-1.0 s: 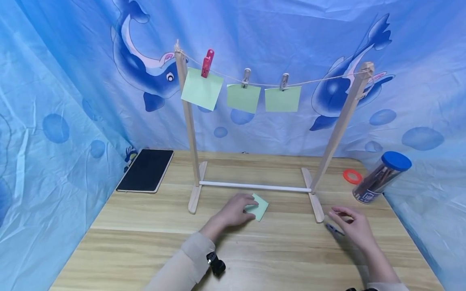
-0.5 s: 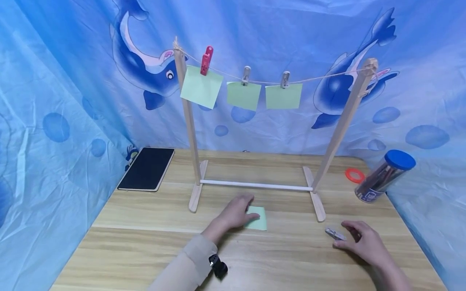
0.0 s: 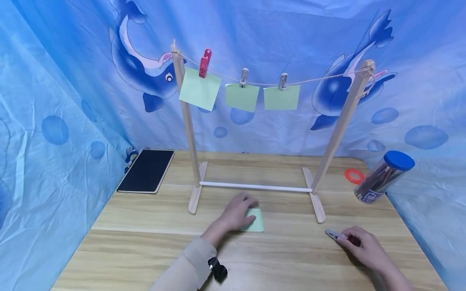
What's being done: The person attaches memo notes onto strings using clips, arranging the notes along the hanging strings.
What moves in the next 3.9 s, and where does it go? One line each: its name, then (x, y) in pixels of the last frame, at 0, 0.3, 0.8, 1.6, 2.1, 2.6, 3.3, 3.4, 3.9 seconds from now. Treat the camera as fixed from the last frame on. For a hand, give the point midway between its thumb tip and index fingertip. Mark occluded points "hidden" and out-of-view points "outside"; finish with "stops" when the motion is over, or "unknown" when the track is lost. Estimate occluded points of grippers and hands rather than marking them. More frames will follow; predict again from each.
light green memo note: (253, 220) (255, 223) (256, 207) (262, 202) (272, 177) (294, 159) (314, 128) (316, 126) (325, 115)
gray clothespin clip: (336, 235) (335, 237) (334, 233) (344, 214) (347, 187) (353, 150) (363, 104) (361, 100) (354, 70)
left hand: (254, 212) (251, 215) (249, 205) (249, 195) (258, 173) (278, 150) (296, 120) (299, 117) (306, 105)
right hand: (337, 241) (338, 241) (338, 235) (348, 211) (352, 186) (360, 147) (371, 98) (370, 89) (364, 51)

